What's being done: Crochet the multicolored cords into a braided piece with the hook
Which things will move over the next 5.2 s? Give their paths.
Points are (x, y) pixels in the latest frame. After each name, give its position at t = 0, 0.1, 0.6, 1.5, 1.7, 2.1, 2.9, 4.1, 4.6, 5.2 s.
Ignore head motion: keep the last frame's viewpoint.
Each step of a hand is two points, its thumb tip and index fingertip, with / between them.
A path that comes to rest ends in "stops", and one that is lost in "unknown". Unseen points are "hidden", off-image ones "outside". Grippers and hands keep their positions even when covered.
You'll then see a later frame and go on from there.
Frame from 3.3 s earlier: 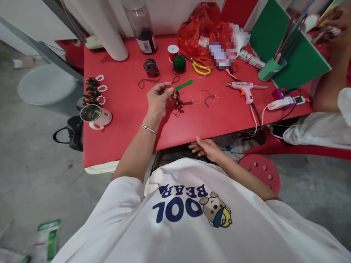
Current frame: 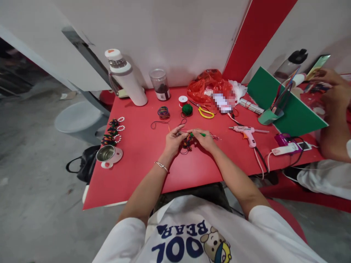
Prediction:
green-handled crochet hook: (201, 134) (201, 135) (201, 133) (203, 132) (202, 132) (203, 128) (201, 131) stops
left hand: (189, 134)/(185, 126) (189, 134)/(185, 126) (188, 134)/(186, 125) (188, 132)/(184, 124) (187, 132)/(184, 125) (182, 132)/(182, 132) (185, 145)/(187, 143) (187, 146)/(191, 144) (190, 147)/(194, 147) (202, 182)/(215, 178)
right hand: (192, 131)/(187, 133) (193, 129)/(188, 133) (192, 130)/(190, 132) (195, 128)/(191, 129) (193, 129)/(190, 130) (197, 126)/(199, 126) (289, 146)/(285, 145) unknown

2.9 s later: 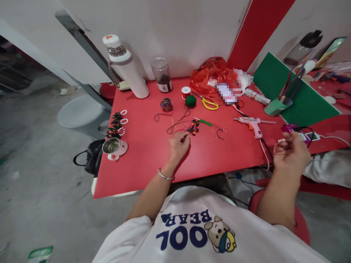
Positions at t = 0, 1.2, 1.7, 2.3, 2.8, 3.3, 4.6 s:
red sheet: hidden hidden hidden (245, 202) (237, 182) (199, 196) (193, 199)
left hand: (189, 136)/(192, 135) (192, 137)/(195, 136) (194, 139)/(198, 138) (209, 172)/(221, 169) (206, 184)/(208, 181) (176, 207)/(174, 203) (162, 211)/(162, 208)

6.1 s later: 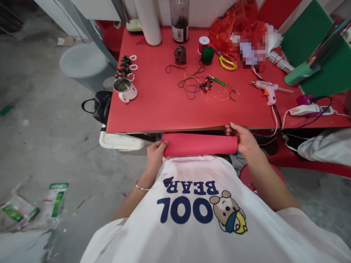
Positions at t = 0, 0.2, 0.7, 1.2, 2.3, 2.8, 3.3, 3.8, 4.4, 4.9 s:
red sheet: (200, 144) (200, 144) (196, 139) (195, 138) (195, 132) (201, 135) (203, 133) (203, 133) (207, 133) hidden
left hand: (168, 141)/(167, 144) (167, 140)/(166, 145) (163, 133)/(161, 140) (161, 132)/(157, 136) (164, 129)/(159, 135) (187, 137)/(192, 124) (185, 132)/(193, 118) (185, 132)/(193, 117) (191, 132)/(198, 118) (187, 128)/(194, 115)
right hand: (228, 123)/(229, 125) (229, 121)/(231, 124) (229, 125)/(231, 126) (225, 126)/(227, 127) (225, 130)/(229, 130) (231, 131)/(231, 130) (224, 130)/(224, 135) (223, 133)/(227, 136) (230, 131)/(232, 136) (206, 128)/(200, 115)

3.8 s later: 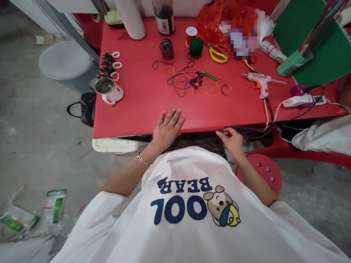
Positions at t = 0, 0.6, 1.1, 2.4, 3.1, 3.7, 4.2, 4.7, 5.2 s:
green-handled crochet hook: (211, 76) (211, 76) (211, 76) (211, 76) (209, 73) (207, 65) (201, 51) (206, 50) (205, 53)
multicolored crocheted cord piece: (197, 80) (197, 80) (197, 80) (197, 80) (197, 80) (196, 75) (188, 69) (196, 63) (192, 65)
left hand: (178, 131)/(185, 114) (184, 130)/(191, 115) (179, 126)/(186, 112) (180, 51)/(185, 51) (188, 63)/(191, 65) (197, 66)/(194, 59) (191, 50)/(187, 56) (200, 46)/(195, 54) (193, 53)/(190, 61)
right hand: (217, 129)/(221, 132) (224, 126)/(226, 132) (199, 125)/(192, 112) (208, 54)/(206, 56) (207, 76)/(211, 77) (205, 69)/(209, 70) (216, 47)/(214, 40) (207, 40)/(203, 57) (197, 45)/(197, 63)

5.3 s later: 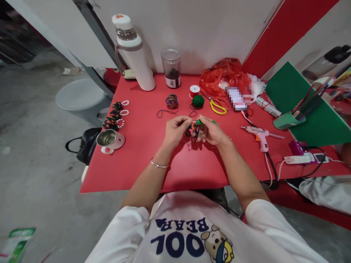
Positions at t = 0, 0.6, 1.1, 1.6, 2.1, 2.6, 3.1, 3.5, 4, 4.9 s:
left hand: (195, 119)/(192, 122) (198, 122)/(194, 111) (195, 122)/(191, 111) (193, 124)/(193, 113) (194, 126)/(192, 112) (194, 122)/(189, 111) (194, 121)/(188, 109) (195, 122)/(189, 109) (196, 121)/(189, 109) (194, 119)/(189, 118)
right hand: (198, 115)/(197, 122) (210, 108)/(202, 120) (208, 112)/(203, 121) (206, 113)/(202, 124) (205, 114)/(201, 123) (198, 123)/(195, 122) (195, 124)/(193, 118) (198, 121)/(195, 119) stops

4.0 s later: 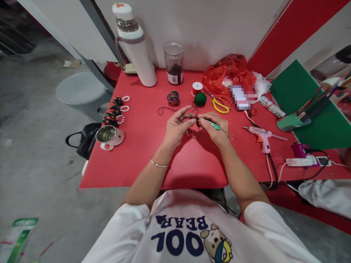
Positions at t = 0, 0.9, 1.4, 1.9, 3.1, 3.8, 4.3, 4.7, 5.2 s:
green-handled crochet hook: (212, 123) (207, 116) (205, 113) (206, 113) (207, 114) stops
left hand: (197, 120)/(191, 107) (196, 118)/(191, 116) (193, 116)/(188, 115) (194, 116)/(190, 116) (193, 116)/(191, 117) stops

